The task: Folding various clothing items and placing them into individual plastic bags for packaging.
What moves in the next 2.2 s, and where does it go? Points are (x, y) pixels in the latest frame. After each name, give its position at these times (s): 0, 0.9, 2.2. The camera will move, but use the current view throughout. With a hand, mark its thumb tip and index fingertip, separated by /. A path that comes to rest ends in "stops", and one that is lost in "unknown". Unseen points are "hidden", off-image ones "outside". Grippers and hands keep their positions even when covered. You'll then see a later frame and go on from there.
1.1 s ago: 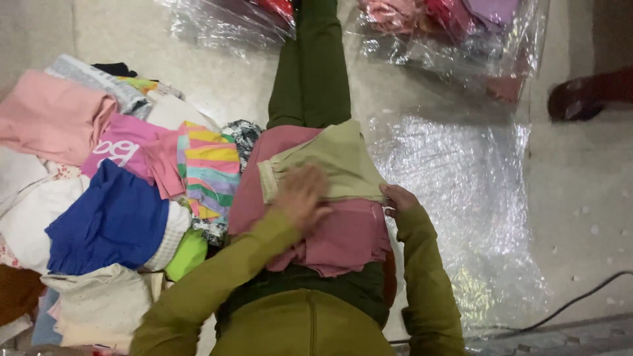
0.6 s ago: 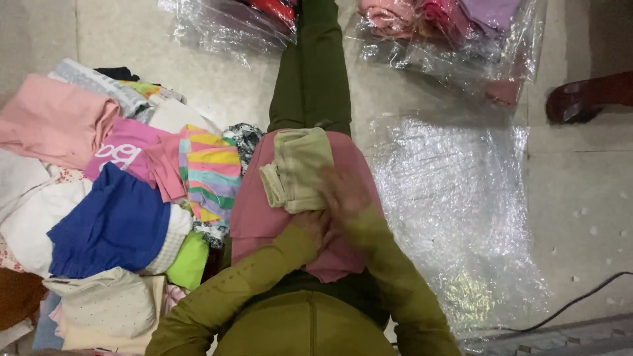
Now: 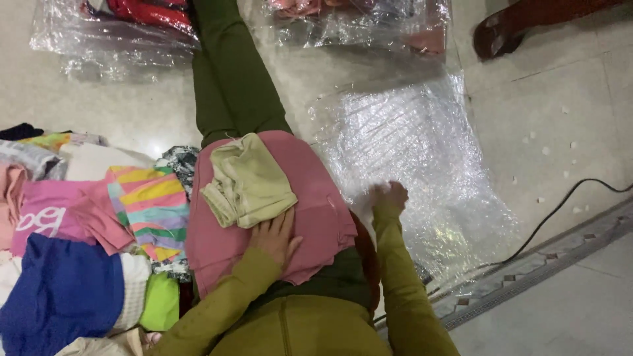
clear plastic bag: (405, 173) (363, 157) (174, 176)
left hand: (302, 236)/(294, 205) (326, 203)/(296, 130) (242, 197)/(256, 180)
right hand: (371, 182)/(385, 179) (330, 184)/(333, 177) (217, 182)/(232, 183)

